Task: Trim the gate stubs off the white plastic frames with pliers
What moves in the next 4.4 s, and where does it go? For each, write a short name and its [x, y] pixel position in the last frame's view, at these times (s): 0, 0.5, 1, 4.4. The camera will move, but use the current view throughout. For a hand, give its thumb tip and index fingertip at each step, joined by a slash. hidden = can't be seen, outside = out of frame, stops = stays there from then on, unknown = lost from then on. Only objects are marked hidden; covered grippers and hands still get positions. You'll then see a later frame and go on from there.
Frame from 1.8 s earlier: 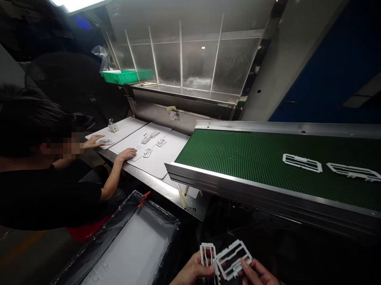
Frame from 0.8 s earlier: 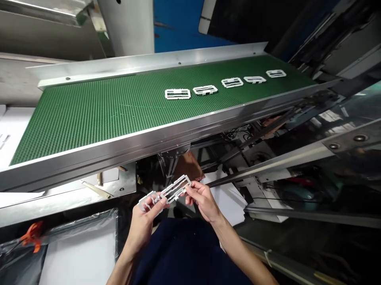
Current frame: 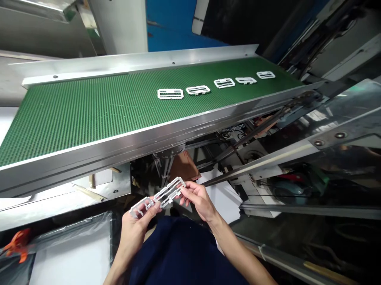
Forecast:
white plastic frame: [142, 207] [163, 205] [171, 207] [265, 171]
white plastic frame: [170, 192] [184, 191] [190, 193] hidden
left hand: [160, 204]/[158, 200] [174, 201]/[174, 198] [181, 204]/[182, 201] [268, 150]/[288, 168]
right hand: [182, 188]/[178, 189] [198, 183]/[189, 189] [209, 178]/[194, 188] outside/[337, 201]

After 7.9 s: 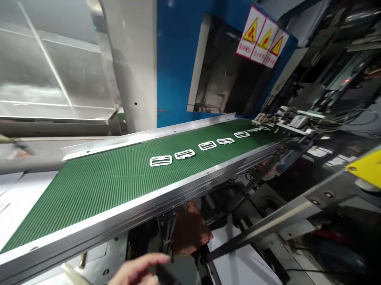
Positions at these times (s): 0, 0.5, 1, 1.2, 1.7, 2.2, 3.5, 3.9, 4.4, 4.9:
white plastic frame: [161, 161] [166, 160] [117, 175] outside outside outside outside outside outside outside
cutting pliers with beige handles: [83, 259] [83, 259] [83, 259] [83, 259] [84, 253] [95, 258] outside outside outside outside

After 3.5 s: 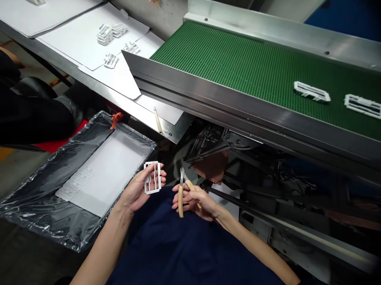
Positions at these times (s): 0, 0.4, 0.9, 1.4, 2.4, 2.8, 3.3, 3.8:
white plastic frame: [152, 177] [167, 189] [177, 172] [171, 182] [174, 201] [172, 214] stops
cutting pliers with beige handles: [183, 190] [181, 170] [198, 163] [191, 172] [189, 196] [201, 196] [195, 196] [195, 197]
left hand: [156, 166]/[163, 165] [167, 168]/[179, 185] [164, 181]/[164, 182] [158, 182]/[158, 185] [175, 183]/[175, 188] [174, 191]/[171, 199] [174, 190]/[169, 199] [176, 193]/[173, 199]
right hand: [186, 199]/[176, 190] [172, 182]/[178, 184] [185, 169]/[188, 177] [179, 179]/[183, 185] [177, 208]/[180, 201] [201, 203]/[195, 193] [210, 204]/[198, 190] [208, 200]/[210, 195]

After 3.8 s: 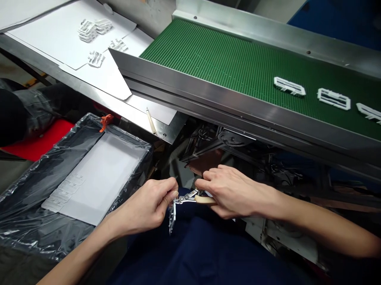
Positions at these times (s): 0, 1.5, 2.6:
white plastic frame: [172, 215] [180, 194] [182, 193]
cutting pliers with beige handles: [195, 197] [210, 200] [209, 198]
left hand: [176, 194]/[172, 201] [192, 175]/[200, 196] [194, 174]/[205, 186]
right hand: [208, 198]/[209, 193] [216, 206]/[219, 207] [213, 203]/[216, 201]

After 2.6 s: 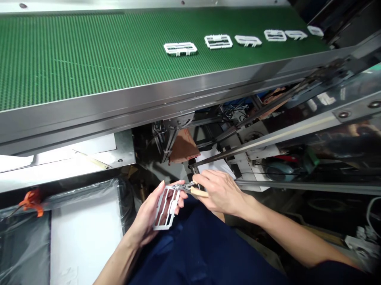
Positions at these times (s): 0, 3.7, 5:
white plastic frame: [167, 207] [155, 5] [155, 184]
white plastic frame: [180, 48] outside [182, 195]
cutting pliers with beige handles: [192, 188] [236, 162] [191, 174]
left hand: [166, 183]/[183, 182] outside [171, 181]/[169, 188]
right hand: [197, 190]/[198, 186] [230, 161]/[229, 162] [184, 185]/[189, 182]

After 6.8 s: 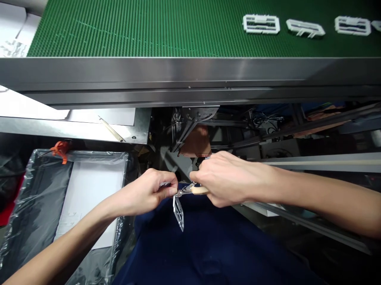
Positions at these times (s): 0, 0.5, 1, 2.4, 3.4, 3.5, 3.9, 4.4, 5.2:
white plastic frame: [163, 192] [164, 199] hidden [167, 195] [165, 184] [165, 183] [164, 182] [166, 178] [167, 184]
white plastic frame: [178, 212] [179, 201] [169, 197] [171, 186] [171, 176] [171, 175] [171, 174] [173, 171] [173, 174]
cutting pliers with beige handles: [193, 189] [211, 175] [200, 182] [207, 144] [201, 172] [201, 170] [201, 168] [195, 171] [184, 176]
left hand: [176, 189]/[171, 197] [182, 187]/[187, 180] [170, 171]/[187, 186] [170, 161]/[188, 168] [164, 158]/[178, 156] [163, 158]/[177, 155] [162, 158]/[175, 155] [163, 155]/[175, 152] [171, 155]/[171, 159]
right hand: [211, 186]/[209, 187] [215, 181]/[222, 182] [208, 186]/[206, 179] [197, 155]/[201, 154] [190, 178]/[192, 179] [188, 178]/[191, 177] [189, 175]/[191, 174] [185, 177]/[188, 172] [181, 181]/[181, 177]

